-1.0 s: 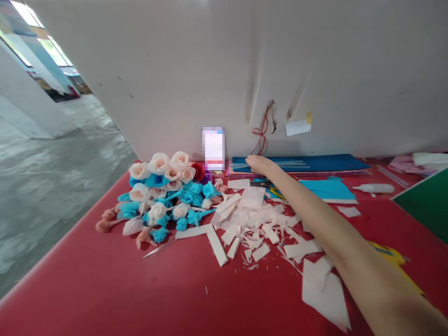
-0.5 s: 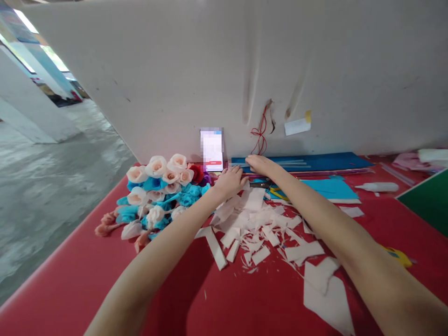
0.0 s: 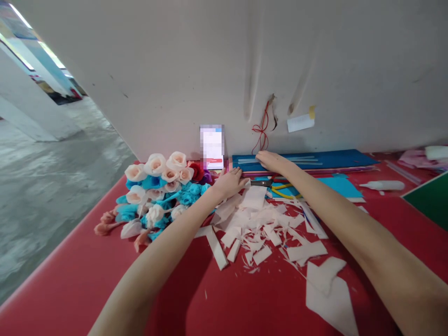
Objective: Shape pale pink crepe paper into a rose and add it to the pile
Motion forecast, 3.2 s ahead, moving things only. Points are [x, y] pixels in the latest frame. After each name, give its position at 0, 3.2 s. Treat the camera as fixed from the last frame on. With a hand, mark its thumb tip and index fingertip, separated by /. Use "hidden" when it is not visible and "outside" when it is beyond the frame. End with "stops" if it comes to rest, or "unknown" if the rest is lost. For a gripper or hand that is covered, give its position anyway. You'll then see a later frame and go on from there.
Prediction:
left hand: [247, 182]/[245, 173] [231, 176]/[227, 171]

